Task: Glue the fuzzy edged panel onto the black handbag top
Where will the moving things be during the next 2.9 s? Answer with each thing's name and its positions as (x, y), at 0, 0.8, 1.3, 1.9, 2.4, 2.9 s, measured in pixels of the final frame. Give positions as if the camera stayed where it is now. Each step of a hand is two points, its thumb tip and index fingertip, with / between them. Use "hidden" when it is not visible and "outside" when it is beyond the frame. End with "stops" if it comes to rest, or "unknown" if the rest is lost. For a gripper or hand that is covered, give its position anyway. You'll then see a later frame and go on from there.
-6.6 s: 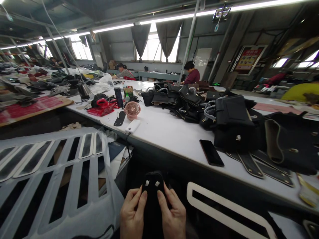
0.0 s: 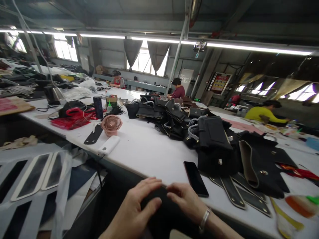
black handbag shell with wrapped handle: (150, 112) (150, 112) (148, 111) (143, 130) stops
left hand: (157, 199)/(160, 184) (138, 153)/(137, 147) unknown
right hand: (168, 193)/(165, 192) (156, 120)/(155, 114) (156, 118)/(158, 117) (158, 136)/(156, 137) (149, 115)/(152, 108) (152, 112)/(154, 111)

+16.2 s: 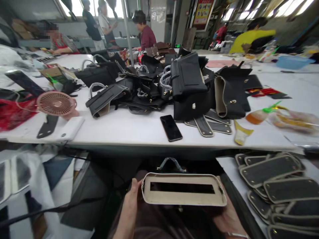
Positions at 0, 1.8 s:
left hand: (137, 175)/(149, 179) (150, 190)/(145, 189)
right hand: (214, 182)/(207, 177) (220, 181)/(210, 178)

